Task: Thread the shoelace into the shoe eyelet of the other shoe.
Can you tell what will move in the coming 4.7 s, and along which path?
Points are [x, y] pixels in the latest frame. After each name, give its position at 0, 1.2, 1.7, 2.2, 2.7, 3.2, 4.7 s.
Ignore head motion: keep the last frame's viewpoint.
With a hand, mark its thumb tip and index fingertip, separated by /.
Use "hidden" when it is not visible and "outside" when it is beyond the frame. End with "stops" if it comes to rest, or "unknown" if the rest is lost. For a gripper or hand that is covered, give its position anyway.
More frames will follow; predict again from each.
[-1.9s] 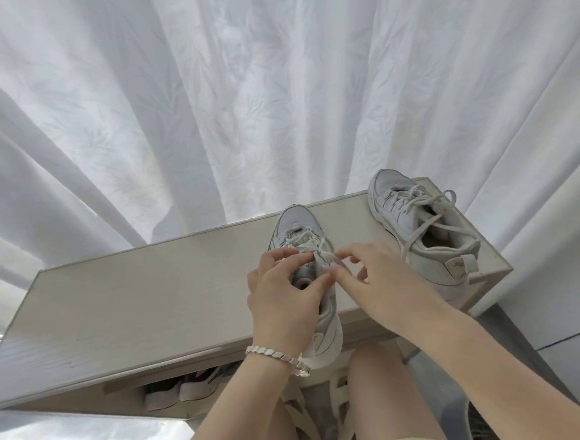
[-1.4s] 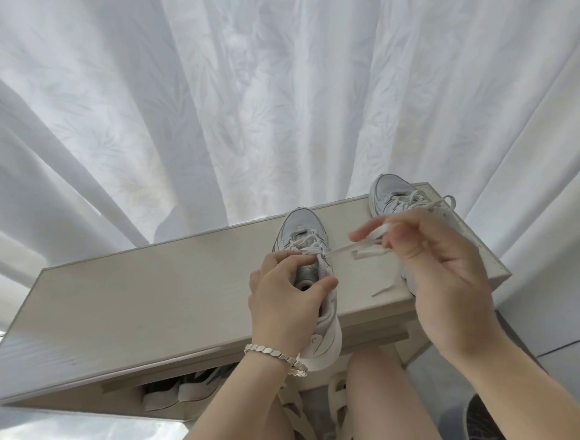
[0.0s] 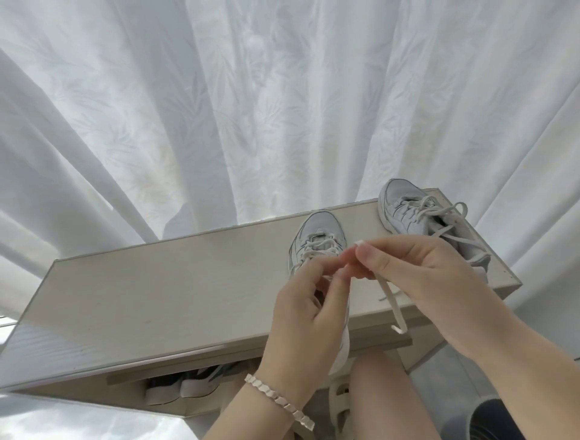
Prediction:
white sneaker: [319, 254] [314, 289] [321, 287] [320, 291] [321, 292] [324, 291] [329, 291]
white shoelace: [372, 272] [276, 256] [298, 274] [302, 276] [303, 276] [307, 272] [311, 269]
left hand: [342, 261]/[362, 262] [227, 265]/[233, 245] [301, 281]/[296, 277] [314, 288]/[306, 286] [316, 289]/[313, 290] [314, 288]/[316, 280] [321, 279]/[323, 278]
right hand: [361, 252]/[335, 263] [314, 237]/[312, 241] [299, 273]/[308, 274] [314, 285]/[319, 293] [317, 290]/[321, 299] [315, 285]/[319, 296] [327, 284]/[317, 291]

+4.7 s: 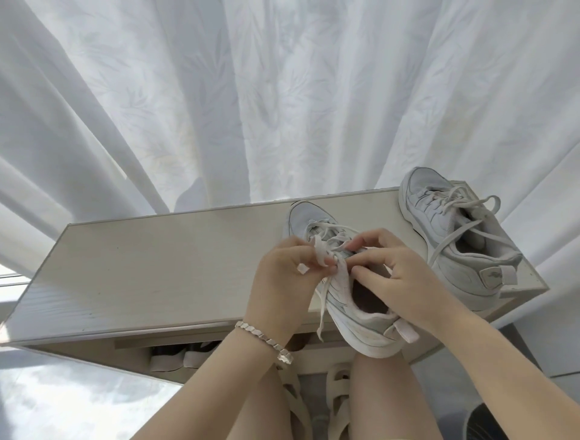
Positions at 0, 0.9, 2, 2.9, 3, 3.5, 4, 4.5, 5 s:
white sneaker: [344, 277] [353, 269] [355, 269] [357, 283] [357, 283] [357, 283] [357, 283] [356, 274] [359, 273]
white shoelace: [326, 252] [373, 262] [364, 272] [390, 216] [392, 218] [400, 237] [397, 208] [370, 242] [372, 245]
left hand: [335, 263]/[338, 263] [352, 254]/[337, 255] [355, 259]/[337, 266] [380, 241]/[381, 257] [372, 235]/[377, 252] [389, 210]/[400, 216] [397, 242]/[370, 252] [373, 277]/[376, 285] [378, 285]/[376, 291]
right hand: [342, 270]/[332, 276] [427, 201]/[419, 226] [376, 290]/[383, 306] [436, 186]/[431, 213] [438, 192]/[428, 221] [409, 262]/[394, 282] [454, 233]/[424, 234] [373, 267]/[378, 261] [371, 271]/[381, 267]

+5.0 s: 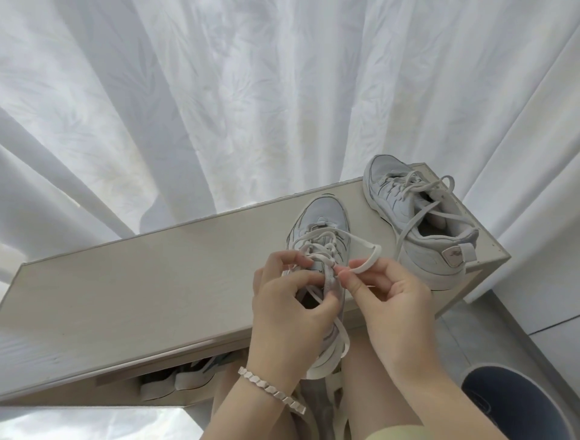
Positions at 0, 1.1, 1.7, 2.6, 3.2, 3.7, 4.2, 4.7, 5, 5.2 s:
white sneaker: [324, 274] [325, 275] [303, 280] [313, 293] [311, 296] [328, 304] stops
white shoelace: [333, 243] [330, 249] [295, 270] [307, 278] [305, 278] [328, 287] [326, 285] [328, 287] [326, 285] [322, 289]
left hand: [345, 283]/[344, 289] [317, 262]/[324, 270] [225, 239]/[230, 247] [300, 278]/[289, 240] [303, 287]/[295, 258] [317, 303]/[314, 276] [316, 301]/[313, 274] [312, 307]/[312, 278] [311, 307]/[309, 278] [317, 303]/[309, 282]
right hand: [336, 269]/[345, 264] [314, 276]/[330, 263] [312, 270]/[336, 243] [326, 302]/[315, 282] [298, 253]/[302, 262] [304, 251]/[332, 267] [314, 261]/[316, 275] [338, 256]/[326, 263] [331, 256]/[327, 258] [331, 269]/[326, 272]

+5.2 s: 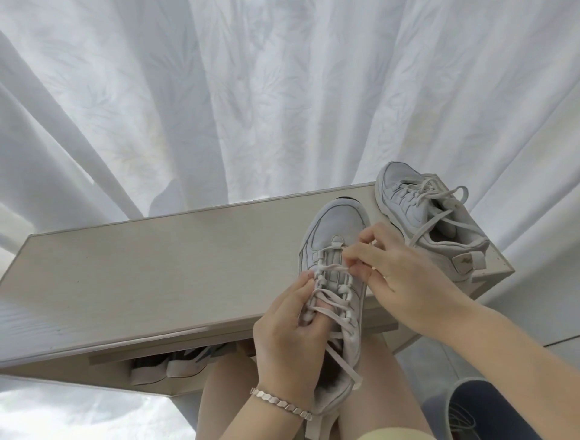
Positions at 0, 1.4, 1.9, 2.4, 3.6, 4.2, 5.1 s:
white sneaker: [337, 296] [335, 293] [339, 294] [339, 299] [348, 285] [350, 288] [354, 291]
white shoelace: [335, 283] [328, 283] [339, 273] [341, 267] [345, 289] [348, 292] [354, 292]
left hand: [329, 296]/[321, 277] [317, 281]/[321, 268] [333, 301]/[339, 252] [333, 263]/[327, 242] [350, 298]/[331, 261] [353, 294]/[334, 263] [353, 312]/[338, 269]
right hand: [346, 264]/[340, 267] [315, 346]/[334, 278] [330, 303]/[356, 276] [340, 313]/[343, 261] [336, 271]/[346, 279] [326, 252]/[340, 256] [336, 260]/[358, 263]

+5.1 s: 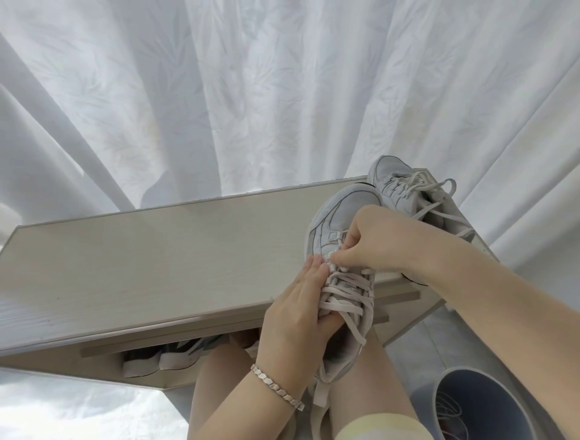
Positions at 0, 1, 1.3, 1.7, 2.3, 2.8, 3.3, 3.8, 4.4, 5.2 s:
white sneaker: [344, 279] [343, 278] [344, 278] [332, 275] [340, 244] [335, 253] [347, 257] [343, 256] [336, 234] [337, 241]
white shoelace: [344, 281] [342, 273] [343, 271] [325, 275] [337, 244] [332, 253] [343, 258] [342, 259] [335, 240] [337, 242]
left hand: [343, 299]/[329, 258] [342, 294]/[329, 254] [336, 291]/[327, 250] [321, 299]/[313, 261] [330, 263]/[317, 224] [323, 269]/[314, 232] [342, 263]/[328, 238] [340, 261]/[323, 237] [335, 245]/[312, 221] [330, 245]/[309, 228]
right hand: [327, 250]/[349, 253] [339, 241]/[352, 232] [346, 247]/[356, 238] [358, 246]/[361, 255] [349, 217]/[353, 229] [361, 234]/[363, 235] [357, 246]/[352, 248] [371, 239]/[372, 249] [344, 228]/[342, 233] [348, 221]/[351, 227]

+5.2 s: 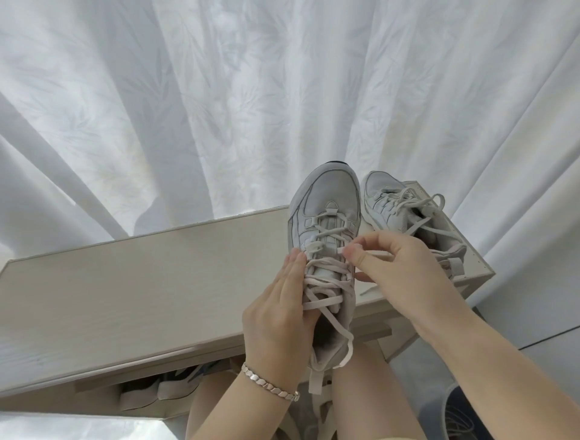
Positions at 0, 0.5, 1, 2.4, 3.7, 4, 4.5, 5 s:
white sneaker: [327, 265] [330, 268] [334, 273] [329, 275] [336, 278] [332, 275] [335, 275] [329, 270]
white shoelace: [327, 267] [326, 274] [331, 278] [323, 272] [331, 285] [328, 284] [335, 273] [328, 270]
left hand: [320, 272]/[300, 252] [329, 278]/[307, 256] [331, 279]/[312, 262] [323, 285]/[314, 260] [331, 293]/[316, 266] [333, 274]/[314, 264] [331, 290]/[319, 262] [319, 290]/[311, 263]
right hand: [337, 244]/[340, 251] [318, 265]/[320, 270] [322, 262]/[322, 270] [322, 258]/[330, 283] [337, 279]/[350, 290] [333, 293]/[334, 299] [351, 271]/[347, 260] [339, 255]/[343, 266]

